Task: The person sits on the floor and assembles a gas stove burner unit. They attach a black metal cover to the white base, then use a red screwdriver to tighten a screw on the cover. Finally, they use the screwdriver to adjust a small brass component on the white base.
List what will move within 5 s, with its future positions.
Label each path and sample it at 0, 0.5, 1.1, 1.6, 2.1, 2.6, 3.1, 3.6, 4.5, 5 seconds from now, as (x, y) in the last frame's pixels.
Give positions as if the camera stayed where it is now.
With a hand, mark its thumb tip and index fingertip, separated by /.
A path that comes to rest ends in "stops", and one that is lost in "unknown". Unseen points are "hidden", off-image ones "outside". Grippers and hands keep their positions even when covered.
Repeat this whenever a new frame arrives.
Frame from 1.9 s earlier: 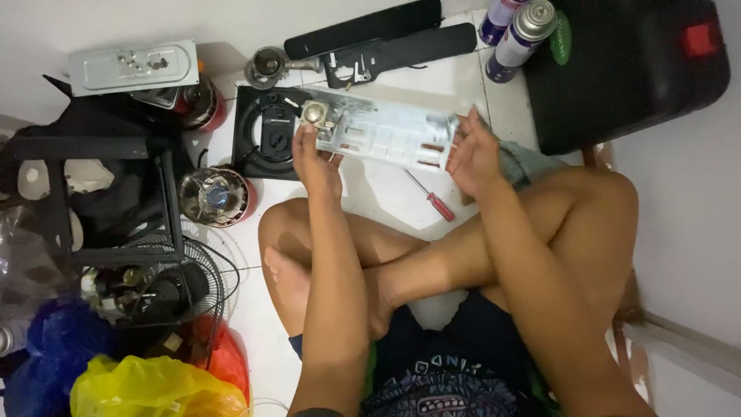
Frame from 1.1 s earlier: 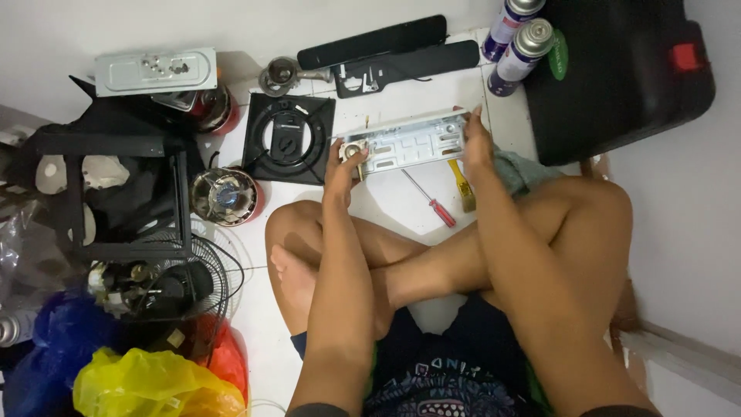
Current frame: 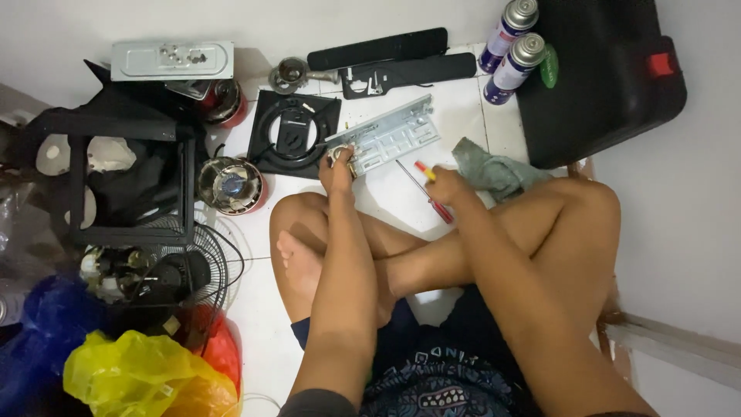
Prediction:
white metal stove base with valve: (384, 136) (400, 147) (421, 148) (415, 148) (408, 149) (403, 146) (410, 142) (422, 143) (429, 147) (428, 154)
black OMICKO cover panel: (408, 74) (408, 74) (408, 74) (408, 74) (408, 74) (408, 74) (408, 74) (408, 74) (408, 74) (418, 88)
yellow brush with red tip: (430, 174) (438, 210) (423, 197) (433, 205) stops
red-handled screwdriver: (431, 199) (418, 217) (432, 221) stops
plain black slotted panel: (377, 49) (377, 49) (377, 49) (377, 49) (377, 49) (377, 49) (377, 49) (377, 49) (377, 49) (377, 65)
left hand: (352, 144)/(330, 151) (369, 151)/(347, 152) (388, 156)/(366, 154) (383, 153)/(362, 148) (373, 150)/(355, 145) (357, 140)/(344, 145) (361, 144)/(355, 142) (377, 148)/(367, 143) (360, 100)/(351, 91) (368, 100)/(361, 86)
right hand: (429, 183)/(434, 176) (439, 215)/(435, 213) (425, 211)/(428, 207) (427, 170)/(426, 160) (459, 130)/(466, 119) (465, 105)/(452, 121) (477, 101)/(454, 122) (471, 104)/(474, 123) (480, 105)/(476, 124) (481, 118)/(477, 135)

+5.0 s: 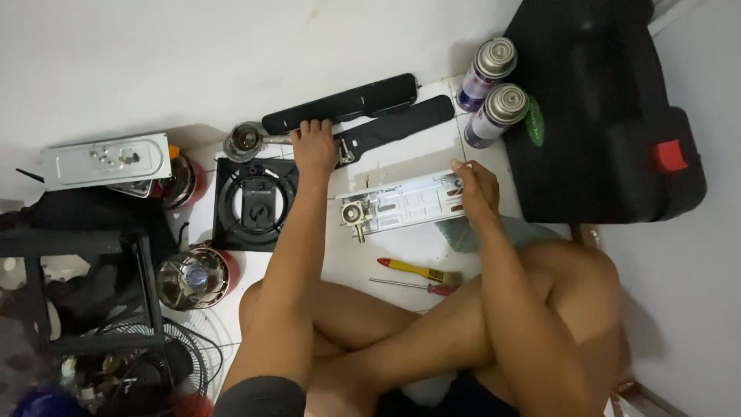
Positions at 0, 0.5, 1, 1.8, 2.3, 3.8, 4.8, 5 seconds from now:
white metal stove base with valve: (404, 203) (410, 200) (414, 198) (462, 220) (463, 213) (444, 239) (437, 239) (434, 242)
black OMICKO cover panel: (388, 127) (392, 137) (388, 153) (352, 189) (328, 186) (303, 186) (334, 183) (330, 184)
left hand: (335, 143)/(326, 128) (333, 154)/(331, 148) (338, 188)/(335, 167) (316, 223)/(316, 233) (313, 229)/(324, 209) (300, 220)/(320, 203) (329, 224)/(334, 193) (327, 223)/(332, 192)
right hand: (459, 162)/(457, 177) (469, 163)/(467, 179) (481, 160)/(476, 181) (564, 210)/(545, 198) (564, 205)/(544, 193) (530, 207)/(510, 210) (514, 208)/(503, 194) (509, 210)/(501, 196)

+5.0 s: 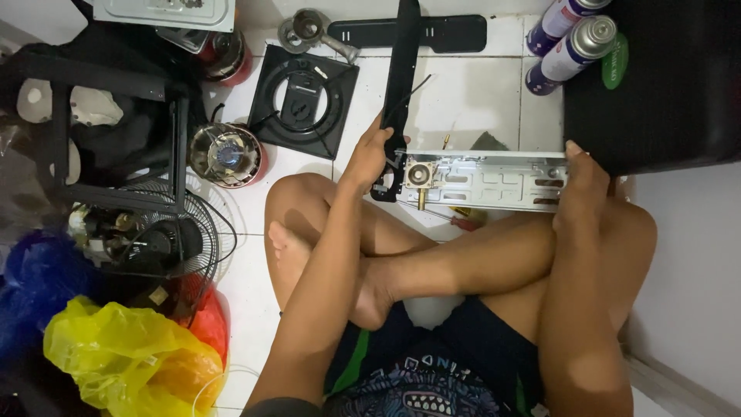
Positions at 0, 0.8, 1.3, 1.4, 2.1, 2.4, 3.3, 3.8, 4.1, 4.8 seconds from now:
white metal stove base with valve: (484, 180) (477, 179) (475, 178) (473, 178) (466, 173) (464, 163) (464, 163) (451, 160) hidden hidden
black OMICKO cover panel: (399, 93) (412, 95) (410, 92) (409, 92) (395, 83) (395, 78) (403, 76) (402, 83) (411, 80) (399, 82)
left hand: (385, 135)/(394, 107) (400, 139)/(401, 111) (401, 130)/(396, 112) (400, 130)/(395, 112) (382, 109)/(384, 95) (364, 106)/(388, 95) (386, 122)/(380, 87) (408, 137)/(379, 96) (438, 139)/(394, 92) (428, 137)/(384, 97)
right hand: (578, 154)/(566, 144) (564, 150)/(545, 160) (558, 138)/(558, 144) (553, 140)/(550, 145) (552, 142)/(538, 159) (567, 133)/(557, 141) (549, 122)/(531, 141) (498, 127)/(480, 147) (455, 124)/(442, 140) (445, 145)/(444, 156)

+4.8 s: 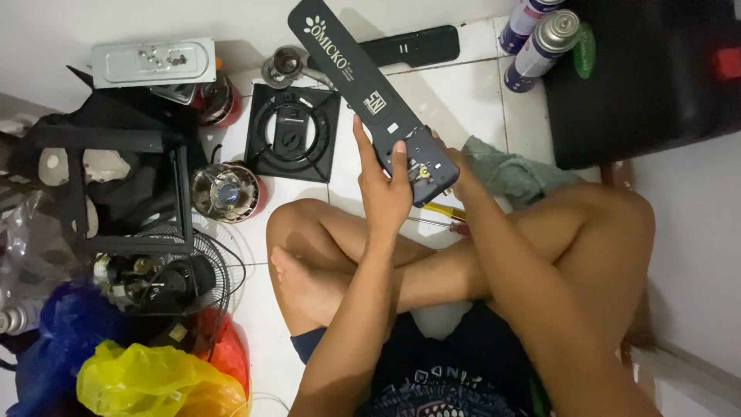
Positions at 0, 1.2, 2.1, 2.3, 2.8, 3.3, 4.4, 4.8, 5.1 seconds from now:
black OMICKO cover panel: (373, 101) (395, 97) (378, 114) (360, 142) (346, 154) (345, 161) stops
left hand: (399, 149)/(352, 118) (422, 144)/(374, 120) (427, 198)/(437, 150) (429, 198)/(426, 142) (421, 207)/(405, 146) (425, 205)/(409, 145) (423, 206)/(408, 145) (423, 217)/(404, 145) (422, 206)/(405, 151)
right hand: (430, 153)/(433, 163) (425, 198)/(455, 134) (441, 204)/(456, 141) (437, 202)/(443, 150) (424, 209)/(438, 140) (428, 207)/(440, 136) stops

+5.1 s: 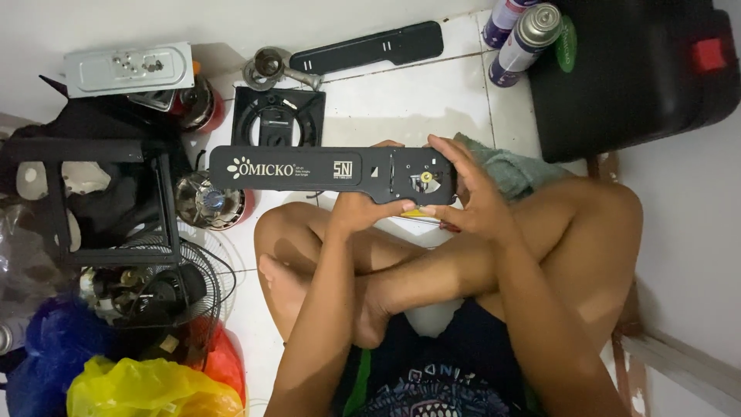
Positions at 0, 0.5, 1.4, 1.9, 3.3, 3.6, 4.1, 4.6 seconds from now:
black OMICKO cover panel: (333, 170) (320, 169) stops
left hand: (416, 211)/(397, 155) (398, 199)/(381, 151) (407, 213)/(386, 151) (406, 213)/(385, 142) (399, 215)/(383, 158) stops
right hand: (425, 215)/(433, 139) (408, 211)/(415, 137) (415, 211)/(426, 140) (413, 214)/(424, 142) (414, 214)/(424, 144) (415, 212)/(425, 141) stops

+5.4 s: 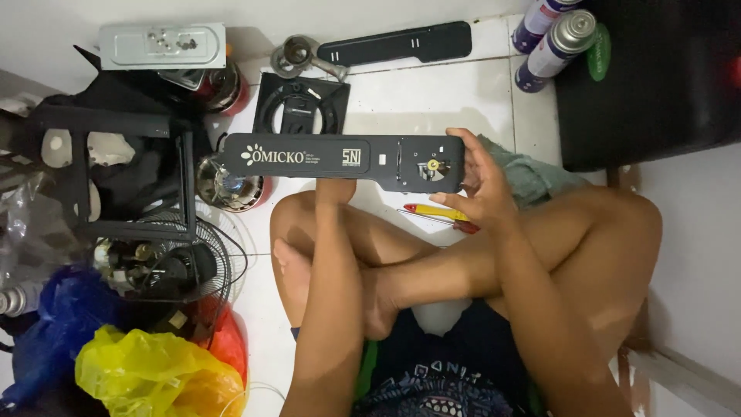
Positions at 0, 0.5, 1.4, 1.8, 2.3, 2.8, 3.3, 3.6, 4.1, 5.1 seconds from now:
left hand: (375, 175)/(368, 154) (365, 165)/(364, 147) (352, 173)/(355, 168) (358, 175)/(359, 174) (417, 256)/(425, 250) (380, 150)/(385, 146) (393, 150)/(396, 146) (399, 147)/(401, 142) (402, 144)/(408, 138) (410, 157)/(413, 140)
right hand: (434, 203)/(452, 133) (434, 206)/(456, 137) (434, 206)/(451, 139) (435, 204)/(453, 137) (434, 204)/(453, 136) (434, 205)/(450, 137) (440, 219)/(451, 151) (437, 214)/(450, 148) (433, 212)/(447, 146) (436, 214)/(443, 151)

